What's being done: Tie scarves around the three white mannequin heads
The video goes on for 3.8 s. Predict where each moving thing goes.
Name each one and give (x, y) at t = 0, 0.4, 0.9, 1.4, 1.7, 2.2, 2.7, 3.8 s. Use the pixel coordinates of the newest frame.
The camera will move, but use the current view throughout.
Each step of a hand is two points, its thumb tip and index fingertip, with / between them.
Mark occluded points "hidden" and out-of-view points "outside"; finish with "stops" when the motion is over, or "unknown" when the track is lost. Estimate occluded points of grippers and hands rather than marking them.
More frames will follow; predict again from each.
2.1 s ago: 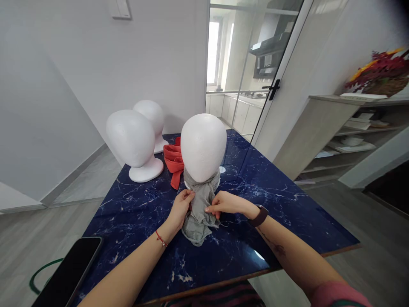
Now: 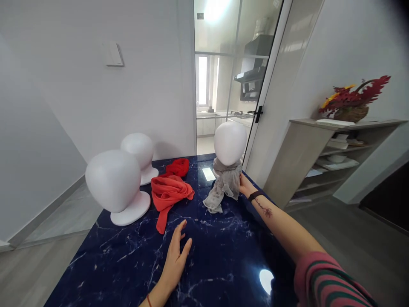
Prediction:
grey scarf: (224, 182) (223, 178) (221, 173) (220, 169) stops

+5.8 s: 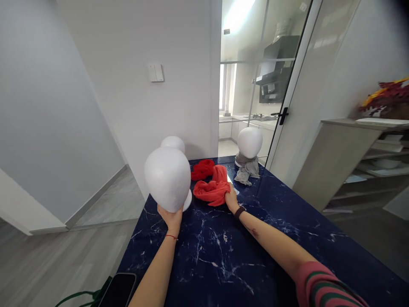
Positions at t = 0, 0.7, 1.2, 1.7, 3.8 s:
white mannequin head: (168, 180) (208, 189) (204, 188) (205, 187) hidden
coral red scarf: (213, 188) (254, 202) (246, 207) (257, 203) (259, 206)
left hand: (186, 202)/(170, 196) (220, 212)/(199, 202) (217, 212)/(196, 203) (215, 216)/(194, 206) unknown
right hand: (228, 190)/(224, 184) (265, 199)/(260, 186) (256, 209)/(249, 198) (253, 204)/(250, 203) (271, 193)/(269, 188)

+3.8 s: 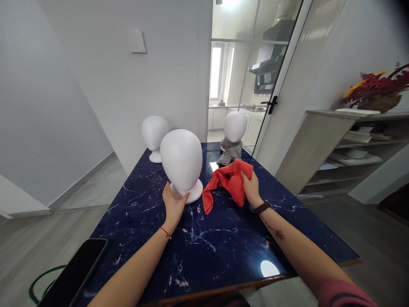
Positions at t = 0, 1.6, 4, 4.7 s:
coral red scarf: (230, 180) (206, 222) (208, 137) (218, 183)
right hand: (243, 170)/(243, 165) (268, 177)/(265, 172) (264, 128)/(244, 141) (206, 161)/(202, 163)

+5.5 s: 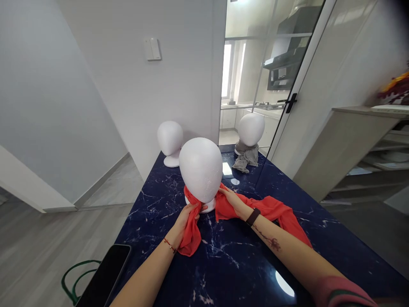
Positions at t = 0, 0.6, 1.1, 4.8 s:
coral red scarf: (227, 207) (227, 208) (237, 224) (198, 213)
left hand: (199, 204)/(200, 204) (202, 204)/(207, 200) (202, 204)/(207, 201) (207, 209)/(207, 202)
right hand: (217, 189)/(214, 183) (215, 193)/(214, 185) (241, 239)/(238, 233) unknown

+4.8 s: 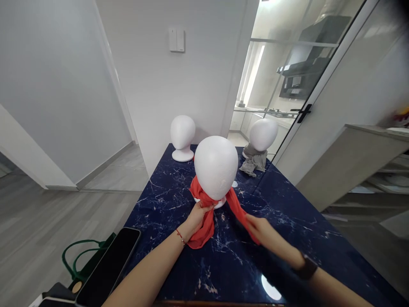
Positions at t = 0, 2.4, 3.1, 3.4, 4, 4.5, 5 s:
coral red scarf: (207, 207) (215, 221) (215, 221) (216, 221) (214, 215) stops
left hand: (217, 204)/(216, 198) (219, 207)/(217, 199) (220, 209)/(216, 200) (220, 208)/(217, 200) (214, 205)/(214, 200) (206, 204)/(213, 209) (213, 208)/(220, 212)

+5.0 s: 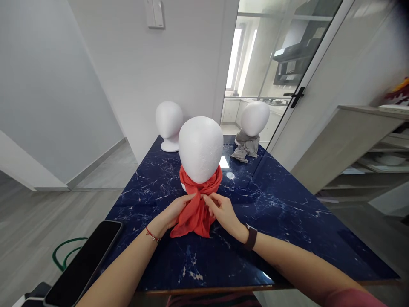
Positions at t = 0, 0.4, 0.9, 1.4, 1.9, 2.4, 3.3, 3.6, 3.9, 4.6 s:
coral red scarf: (198, 205) (200, 204) (197, 202) (198, 195) (201, 199) (202, 200) (204, 200) stops
left hand: (198, 195)/(206, 199) (199, 193)/(206, 199) (192, 193)/(193, 193) (192, 199)/(198, 186) (194, 202)/(205, 193) stops
right hand: (204, 200)/(205, 209) (201, 208)/(199, 209) (213, 204)/(214, 204) (207, 215)/(202, 214) (201, 218)/(203, 220) (202, 213)/(205, 217) (208, 192)/(208, 192) (210, 192)/(210, 193) (210, 190)/(209, 190) (214, 184)/(208, 189)

